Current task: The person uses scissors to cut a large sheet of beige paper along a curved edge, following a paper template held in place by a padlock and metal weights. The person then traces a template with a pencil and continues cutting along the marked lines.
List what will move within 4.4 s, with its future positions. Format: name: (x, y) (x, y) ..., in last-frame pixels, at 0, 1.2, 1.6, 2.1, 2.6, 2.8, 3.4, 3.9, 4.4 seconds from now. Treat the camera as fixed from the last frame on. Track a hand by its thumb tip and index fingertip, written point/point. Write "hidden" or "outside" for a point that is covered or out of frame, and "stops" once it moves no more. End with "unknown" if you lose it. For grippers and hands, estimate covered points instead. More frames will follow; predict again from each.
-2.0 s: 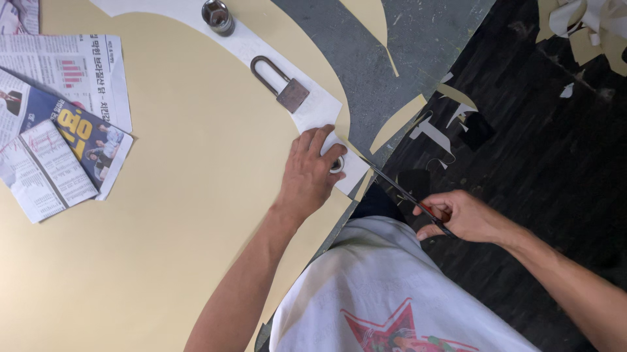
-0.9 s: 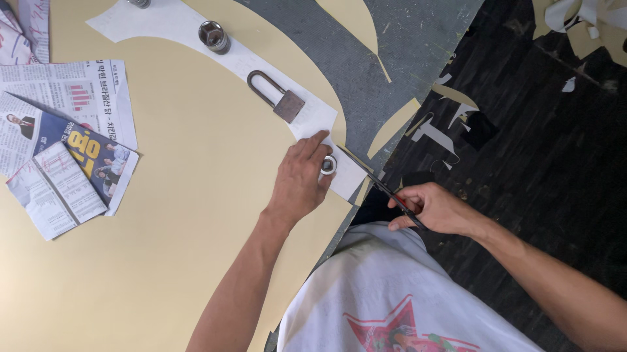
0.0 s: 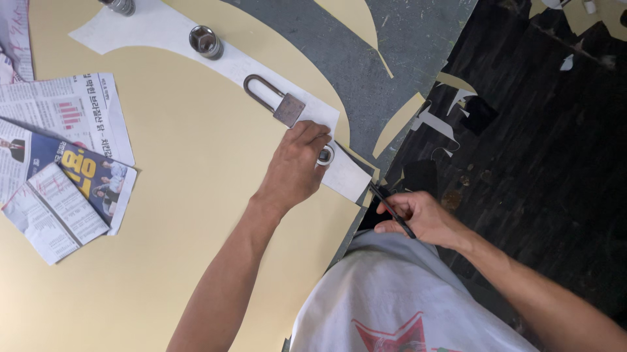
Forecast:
black scissors with red handle: (386, 203) (358, 231) (336, 229) (316, 217) (312, 211) (312, 210) (305, 185) (336, 112) (379, 150)
narrow chrome socket weight: (323, 155) (319, 158) (316, 158) (313, 155) (311, 156) (311, 156) (299, 134) (307, 135) (315, 137)
left hand: (322, 167)/(329, 139) (315, 168)/(326, 147) (312, 167)/(324, 147) (305, 164)/(320, 147) (303, 166)/(319, 150) (303, 167)/(318, 150) (303, 151)/(309, 127) (294, 146)/(314, 127) (324, 150)/(319, 128)
right hand: (378, 231)/(381, 218) (340, 245)/(344, 238) (317, 238)/(322, 238) (296, 224)/(306, 233) (291, 214)/(302, 224) (291, 213)/(300, 221) (290, 192)/(298, 203) (319, 174)/(320, 170) (386, 190)/(386, 184)

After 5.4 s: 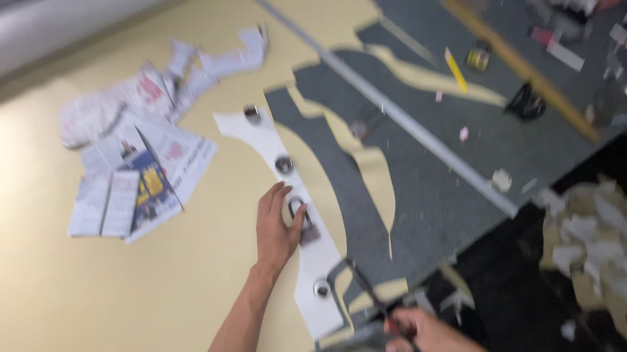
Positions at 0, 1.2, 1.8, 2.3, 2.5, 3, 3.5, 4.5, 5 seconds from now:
black scissors with red handle: (377, 301) (381, 284) (377, 283) (373, 275) (367, 262) (359, 250) (357, 244) (339, 209) (331, 194)
left hand: (307, 210)/(292, 190) (324, 243)/(314, 192) (326, 249)/(315, 207) (324, 244)/(313, 203) (325, 243)/(312, 202) (324, 245)/(310, 205) (324, 246)/(311, 206) (304, 212)/(288, 173) (289, 147)/(271, 102)
right hand: (380, 340)/(381, 326) (383, 332)/(385, 318) (369, 329)/(379, 314) (364, 316)/(375, 305) (359, 305)/(370, 295) (350, 291)/(361, 281) (349, 284)/(357, 275) (330, 244)/(339, 239) (323, 227)/(333, 225)

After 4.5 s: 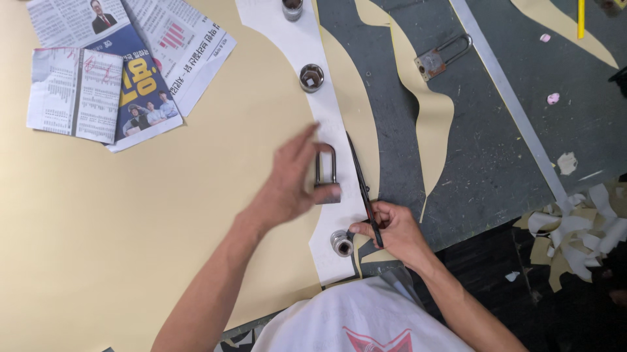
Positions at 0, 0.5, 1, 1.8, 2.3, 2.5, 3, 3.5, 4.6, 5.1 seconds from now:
black scissors with red handle: (364, 192) (358, 174) (352, 150) (345, 119) (342, 106) (337, 91) (333, 73) (325, 53) (389, 12) outside
left hand: (335, 193)/(326, 148) (321, 112)/(315, 53) (322, 110)/(308, 70) (317, 83)/(291, 45) (305, 16)/outside (305, 16)/outside (305, 10)/outside (303, 10)/outside (295, 6)/outside (292, 0)/outside
right hand: (351, 228)/(358, 222) (345, 209)/(353, 207) (338, 184)/(346, 182) (330, 155)/(339, 153) (325, 142)/(334, 141) (321, 129)/(330, 128) (317, 110)/(329, 114) (311, 93)/(322, 96) (406, 50)/(402, 43) outside

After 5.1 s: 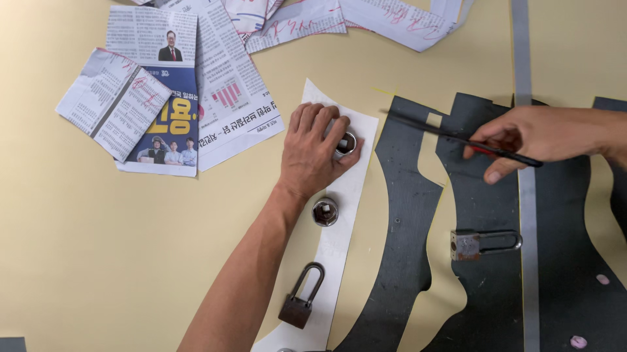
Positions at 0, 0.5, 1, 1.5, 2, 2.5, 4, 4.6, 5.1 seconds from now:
black scissors with red handle: (456, 138) (438, 143) (440, 141) (439, 142) (424, 136) (396, 137) (428, 276) outside outside
left hand: (357, 139)/(344, 122) (359, 141)/(347, 124) (360, 141)/(348, 123) (361, 139)/(348, 121) (357, 137)/(345, 122) (352, 135)/(334, 124) (339, 143)/(336, 115) (352, 211)/(337, 178) (351, 210)/(352, 179)
right hand: (479, 184)/(475, 158) (465, 188)/(461, 161) (467, 186)/(460, 161) (461, 185)/(462, 163) (437, 183)/(445, 163) (405, 185)/(415, 166) (431, 329)/(441, 312) outside outside

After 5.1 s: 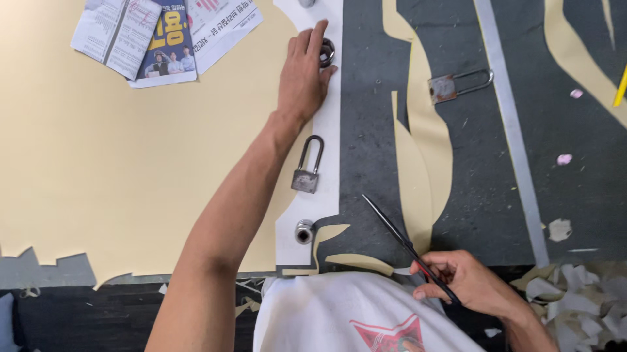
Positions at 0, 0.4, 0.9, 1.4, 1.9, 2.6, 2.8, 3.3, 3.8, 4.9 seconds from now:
black scissors with red handle: (409, 248) (360, 260) (337, 289) (301, 317) (271, 301) (222, 316) (218, 316) (215, 317) (292, 227) (305, 227)
padlock with long dark shackle: (308, 168) (298, 169) (325, 159) (316, 155) stops
narrow chrome socket weight: (305, 232) (305, 232) (305, 232) (313, 218) (319, 217) (313, 222) (312, 222) (311, 221) (314, 222) hidden
left hand: (333, 70)/(323, 27) (296, 198)/(305, 170) (309, 173)/(331, 159) (297, 222)/(317, 208) (296, 232)/(322, 219) (292, 236)/(319, 222) (291, 238)/(318, 224) (292, 241)/(319, 223) (292, 254)/(320, 225) (316, 249)/(330, 224)
right hand: (416, 296)/(417, 277) (355, 299)/(359, 285) (319, 325)/(330, 313) outside/(293, 344) (251, 324)/(256, 315) (216, 298)/(213, 290) (215, 299)/(212, 290) (209, 300)/(213, 286) (221, 293)/(229, 280) (276, 283)/(284, 269)

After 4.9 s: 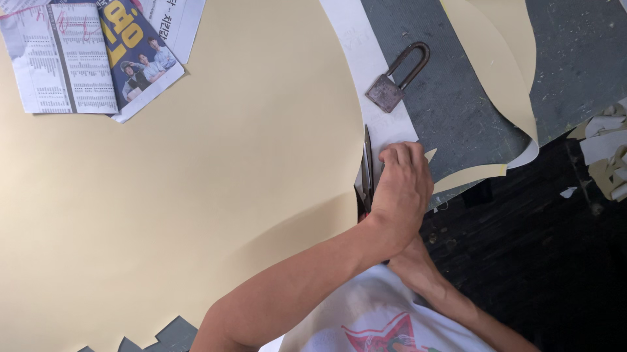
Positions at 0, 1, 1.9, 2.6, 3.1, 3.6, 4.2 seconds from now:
black scissors with red handle: (367, 181) (368, 150) (368, 126) (369, 109) (368, 101) (366, 86) (363, 73)
padlock with long dark shackle: (395, 81) (400, 48) (414, 48) (421, 35) (417, 31) (412, 27) (412, 27)
left hand: (402, 198)/(402, 165) (403, 117)/(406, 53) (407, 121)/(407, 54) (415, 118)/(413, 52) (418, 89)/(405, 34) (400, 32)/outside (402, 30)/outside
right hand: (372, 248)/(370, 231) (372, 216)/(378, 220) (384, 196)/(392, 202) (394, 178)/(400, 177) (391, 165)/(397, 162) (391, 152)/(400, 153) (389, 123)/(380, 106)

